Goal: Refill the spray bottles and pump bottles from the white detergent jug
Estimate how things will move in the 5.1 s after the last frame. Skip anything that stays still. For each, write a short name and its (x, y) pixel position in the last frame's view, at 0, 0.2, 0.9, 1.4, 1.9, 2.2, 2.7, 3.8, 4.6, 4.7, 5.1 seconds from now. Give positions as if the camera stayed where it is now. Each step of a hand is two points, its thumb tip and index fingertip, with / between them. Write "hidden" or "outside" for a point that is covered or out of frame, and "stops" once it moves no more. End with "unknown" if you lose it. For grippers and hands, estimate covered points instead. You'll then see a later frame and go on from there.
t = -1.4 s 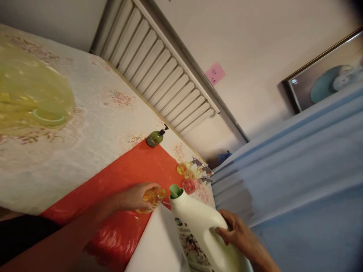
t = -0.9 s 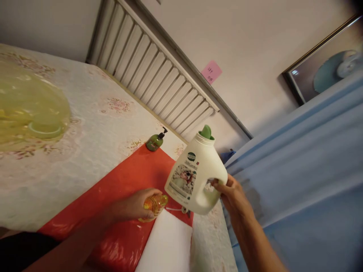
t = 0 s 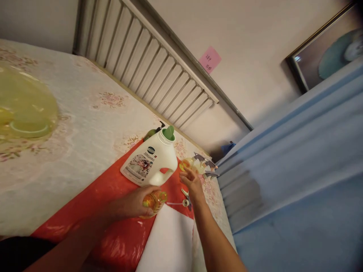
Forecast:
grey trigger spray head with tube: (187, 199) (188, 200) (195, 192) (200, 185) (215, 177) (187, 186) (171, 190) stops
left hand: (150, 212)/(161, 189) (151, 212)/(161, 190) (151, 211)/(161, 189) (150, 211)/(162, 190) (150, 211)/(161, 190) (152, 211)/(164, 190) (151, 211)/(164, 196) (151, 211)/(164, 189) stops
right hand: (180, 176)/(182, 170) (191, 189)/(191, 190) unknown

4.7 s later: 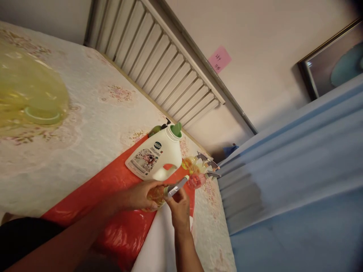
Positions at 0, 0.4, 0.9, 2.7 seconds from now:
yellow spray bottle: (156, 195) (156, 195) (155, 196) (183, 192)
grey trigger spray head with tube: (176, 187) (176, 187) (176, 187) (189, 170)
left hand: (156, 205)/(168, 187) (156, 205)/(168, 187) (158, 206)/(168, 188) (186, 194)/(185, 177)
right hand: (164, 194)/(167, 187) (164, 194)/(168, 188) (163, 193)/(168, 187) (186, 224)/(183, 224)

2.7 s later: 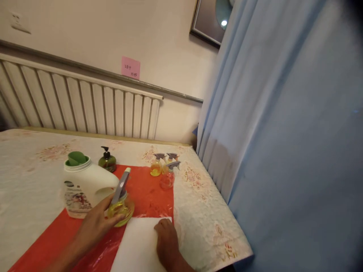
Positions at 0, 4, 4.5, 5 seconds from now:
yellow spray bottle: (121, 211) (152, 180) stops
grey trigger spray head with tube: (120, 187) (158, 161) stops

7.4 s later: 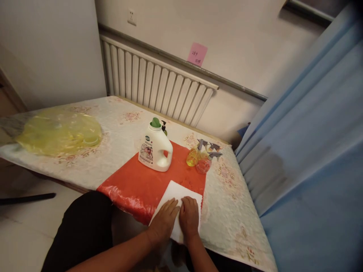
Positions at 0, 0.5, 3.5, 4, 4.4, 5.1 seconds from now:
dark green pump bottle: (164, 131) (164, 131) (174, 132) (174, 163) (160, 171) (162, 172)
black pump head with tube: (164, 124) (164, 124) (184, 126) (186, 155) (176, 162) (176, 161)
left hand: (171, 217)/(180, 207) (176, 204)/(181, 197) (157, 180)/(166, 179) (155, 168)/(165, 163) (151, 166)/(165, 162) (155, 164)/(167, 163)
right hand: (185, 204)/(180, 201) (185, 203)/(180, 201) (182, 129)/(185, 130) (184, 158)/(187, 159) (171, 167)/(174, 167) (175, 165)/(182, 160)

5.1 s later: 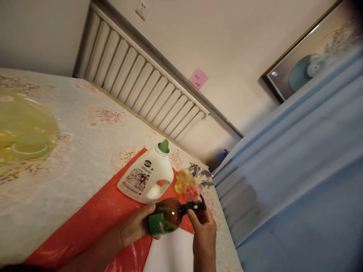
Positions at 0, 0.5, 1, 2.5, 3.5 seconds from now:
dark green pump bottle: (166, 216) (163, 213) (161, 213) (139, 205) (143, 226)
black pump head with tube: (195, 206) (218, 205) (220, 208) (168, 219) hidden
left hand: (157, 203)/(171, 201) (155, 198)/(167, 201) (152, 197)/(165, 200) (129, 194)/(141, 191) (134, 232)/(153, 206)
right hand: (189, 208)/(193, 199) (215, 206)/(217, 200) (221, 207)/(222, 204) (167, 216)/(167, 219) (157, 232)/(159, 206)

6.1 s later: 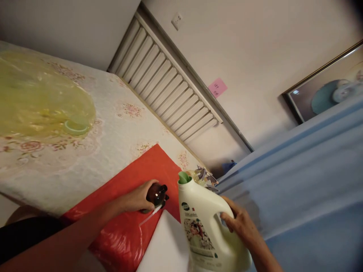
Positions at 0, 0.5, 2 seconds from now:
white detergent jug: (211, 228) (215, 236) (212, 231)
right hand: (219, 210)/(214, 199) (220, 217)/(212, 203) (214, 214)/(206, 198)

